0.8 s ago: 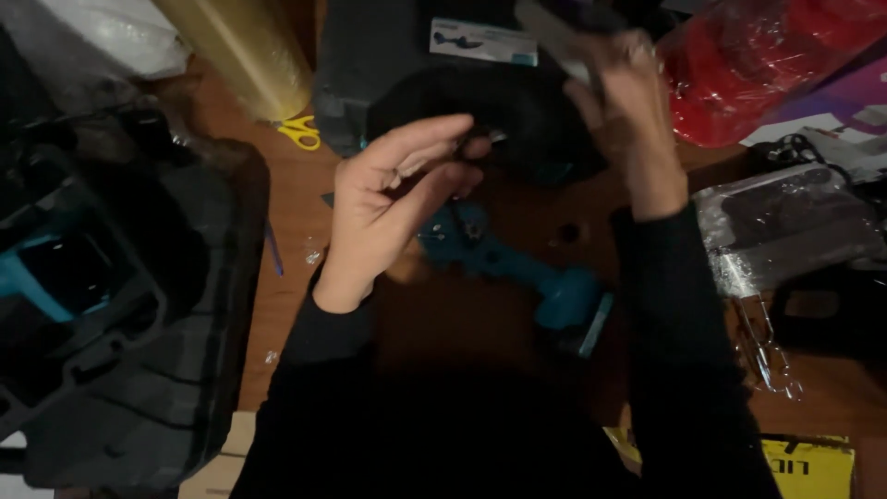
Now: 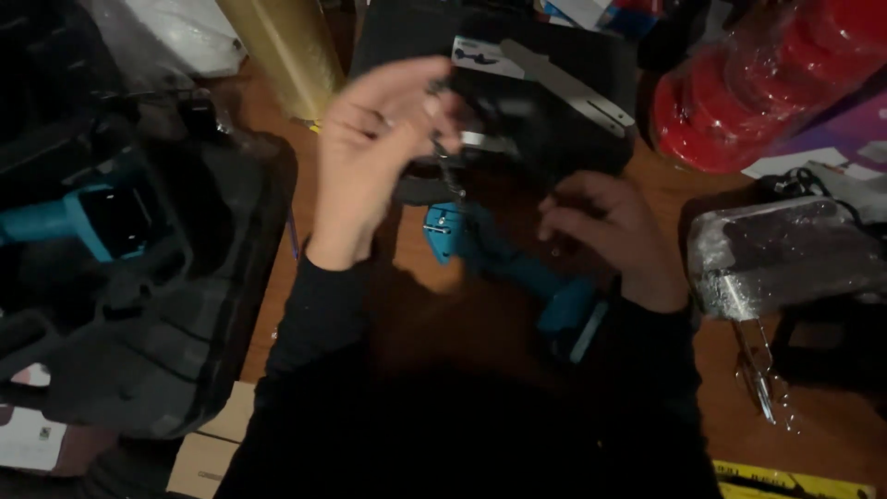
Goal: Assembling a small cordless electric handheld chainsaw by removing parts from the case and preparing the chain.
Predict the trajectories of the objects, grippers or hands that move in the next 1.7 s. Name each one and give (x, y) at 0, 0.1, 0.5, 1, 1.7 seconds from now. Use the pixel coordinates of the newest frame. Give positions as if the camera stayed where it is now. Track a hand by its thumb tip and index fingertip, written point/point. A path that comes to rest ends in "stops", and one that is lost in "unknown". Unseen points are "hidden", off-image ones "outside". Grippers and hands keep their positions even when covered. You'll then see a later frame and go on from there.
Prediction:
metal chainsaw chain loop: (485, 139) (482, 130) (506, 129) stops
left hand: (436, 109)/(443, 69) (408, 85)/(411, 48) (375, 76)/(378, 46) (370, 82)/(367, 47) (372, 84)/(361, 44)
right hand: (553, 222)/(550, 204) (575, 201)/(573, 189) (661, 143)/(660, 146) (666, 136)/(668, 143) (661, 136)/(665, 137)

